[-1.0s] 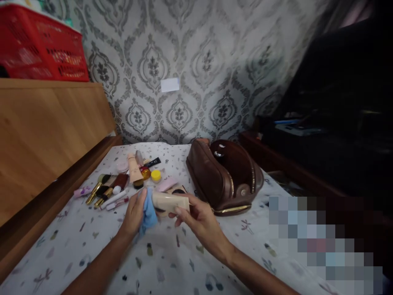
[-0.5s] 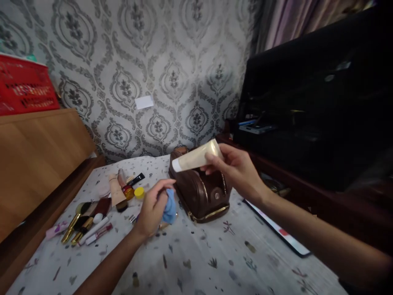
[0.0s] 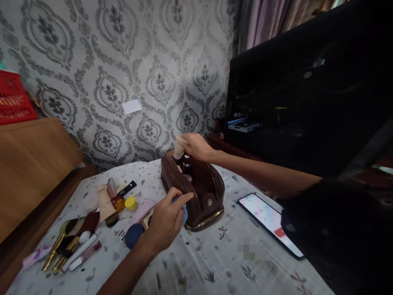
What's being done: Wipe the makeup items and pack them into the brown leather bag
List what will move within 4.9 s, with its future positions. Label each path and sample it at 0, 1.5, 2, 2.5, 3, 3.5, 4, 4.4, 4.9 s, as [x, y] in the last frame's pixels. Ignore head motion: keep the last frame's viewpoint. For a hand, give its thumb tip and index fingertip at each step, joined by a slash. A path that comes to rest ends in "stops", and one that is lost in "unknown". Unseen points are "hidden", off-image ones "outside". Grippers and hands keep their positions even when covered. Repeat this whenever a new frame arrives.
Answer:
cream cosmetic tube with white cap: [179, 149] hidden hidden hidden hidden hidden hidden [183, 159] [181, 159]
light blue cloth: [185, 214] [184, 209] [179, 195] [176, 187] [174, 181] hidden hidden hidden hidden
left hand: [178, 206]/[194, 195] [178, 199]/[191, 191] [182, 178]/[181, 176] unknown
right hand: [182, 143]/[183, 145] [178, 161]/[174, 157] [181, 160]/[175, 158] [183, 157]/[180, 157] [183, 162]/[181, 160] unknown

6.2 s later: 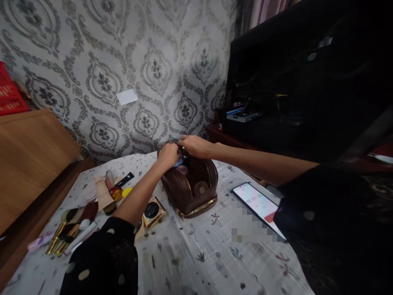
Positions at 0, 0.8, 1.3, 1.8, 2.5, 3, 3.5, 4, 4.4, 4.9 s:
light blue cloth: [179, 163] [127, 219] [128, 225] [112, 220] [127, 221] [132, 225] [126, 232] [122, 235] [127, 232] [120, 231]
square gold jar with black lid: [153, 211] [148, 213] [148, 215] [143, 227] [145, 223] [146, 232] [143, 233] [143, 238] [145, 233] [139, 239]
left hand: [179, 153]/[177, 154] [128, 219]/[130, 211] [134, 229]/[131, 213] [116, 223]/[116, 211] [121, 219]/[127, 211] [139, 226]/[143, 209] [134, 221]/[135, 228] [123, 222]/[135, 217] [135, 237]/[137, 212] [124, 224]/[128, 218]
right hand: [184, 147]/[182, 150] [149, 222]/[147, 199] [143, 230]/[145, 201] [142, 247]/[138, 209] [147, 235]/[145, 205] [145, 253]/[145, 205] [145, 239]/[147, 210] [143, 238]/[142, 222] [145, 231]/[149, 220] [141, 245]/[138, 223]

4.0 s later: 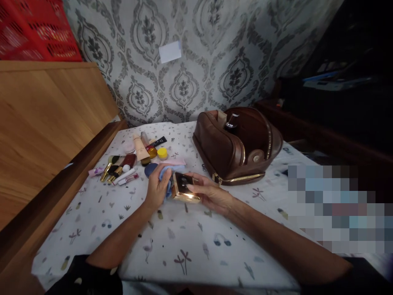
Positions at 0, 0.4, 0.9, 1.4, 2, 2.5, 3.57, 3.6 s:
light blue cloth: [166, 179] [171, 178] [165, 176] [164, 176] [190, 173] [196, 178] [185, 172] [182, 173]
square gold jar with black lid: [185, 187] [187, 183] [183, 185] [183, 181] [186, 166] [203, 193] [194, 178] [192, 177]
left hand: [170, 168]/[177, 168] [180, 182]/[181, 165] [169, 170]/[170, 167] [172, 173]/[173, 167] [184, 191]/[196, 176] [185, 197]/[198, 181] [181, 186]/[189, 171] [179, 184]/[185, 169]
right hand: [187, 186]/[182, 175] [189, 181]/[189, 175] [188, 189]/[179, 174] [192, 178]/[192, 175] [196, 171]/[191, 170] [197, 180]/[182, 182] [197, 169]/[187, 172] [197, 168]/[186, 171]

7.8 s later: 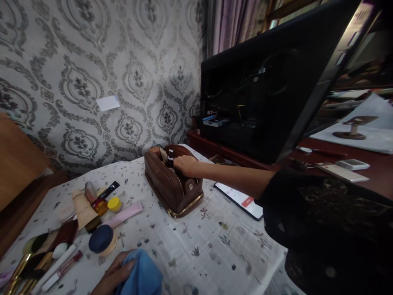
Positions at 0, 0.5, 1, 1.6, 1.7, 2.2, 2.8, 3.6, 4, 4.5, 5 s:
light blue cloth: [141, 274] [141, 274] [142, 274] [142, 275] [141, 276] [140, 279] [147, 258] [100, 201] [101, 200] [125, 249] [144, 225]
red jar with gold lid: [100, 206] [100, 206] [100, 206] [100, 206] [100, 206] [100, 206] [100, 206] hidden hidden [140, 227] [149, 236]

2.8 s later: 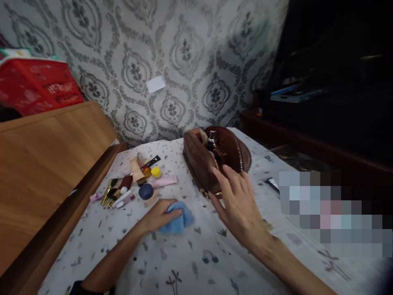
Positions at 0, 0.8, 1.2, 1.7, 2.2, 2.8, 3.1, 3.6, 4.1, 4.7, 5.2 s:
light blue cloth: [177, 218] [147, 168] [148, 168] [162, 205] [178, 194] [163, 204] [161, 201] [166, 215] [161, 212] [163, 215] [163, 211]
red jar with gold lid: [146, 171] hidden hidden [174, 194] [182, 203] [172, 203] [173, 200] [175, 199] [171, 202] [171, 196] [174, 194]
left hand: [184, 210]/[176, 217] [147, 172]/[147, 166] [150, 171]/[147, 164] [170, 186]/[170, 190] [177, 205]/[178, 192] [166, 193]/[168, 199] [159, 188]/[165, 195] [165, 193]/[175, 191] [161, 190]/[172, 192] [172, 207]/[175, 192] [174, 204]/[176, 197]
right hand: [213, 190]/[214, 171] [173, 210]/[166, 205] [175, 211]/[168, 208] [170, 204]/[172, 183] [174, 208]/[175, 203] [168, 213]/[169, 192] [168, 211]/[172, 195] [169, 211]/[170, 191] [167, 215]/[170, 192] [171, 206]/[171, 189] [178, 190]/[174, 195]

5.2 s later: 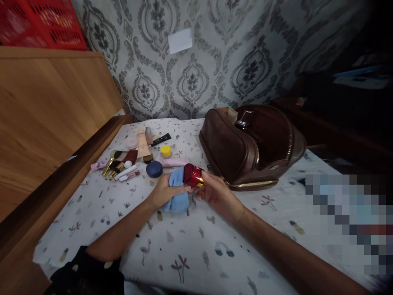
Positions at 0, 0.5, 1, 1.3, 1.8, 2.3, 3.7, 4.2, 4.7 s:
light blue cloth: [177, 193] [183, 197] [212, 177] [239, 153] [234, 157] stops
red jar with gold lid: [194, 176] [195, 176] [256, 154] [302, 117] [263, 140] hidden [253, 149] [253, 149] hidden
left hand: [193, 187]/[192, 180] [188, 176]/[192, 171] [214, 144]/[215, 157] [239, 159]/[260, 150] [238, 162]/[255, 151] [236, 162]/[254, 151] [237, 163]/[258, 151] [233, 165]/[254, 151] [234, 166]/[252, 151]
right hand: [201, 172]/[191, 177] [191, 184]/[193, 168] [252, 166]/[259, 132] [292, 127]/[302, 102] [267, 150]/[256, 141] [249, 146]/[242, 144] [258, 137]/[251, 141] [268, 146]/[265, 153] [245, 145]/[234, 148]

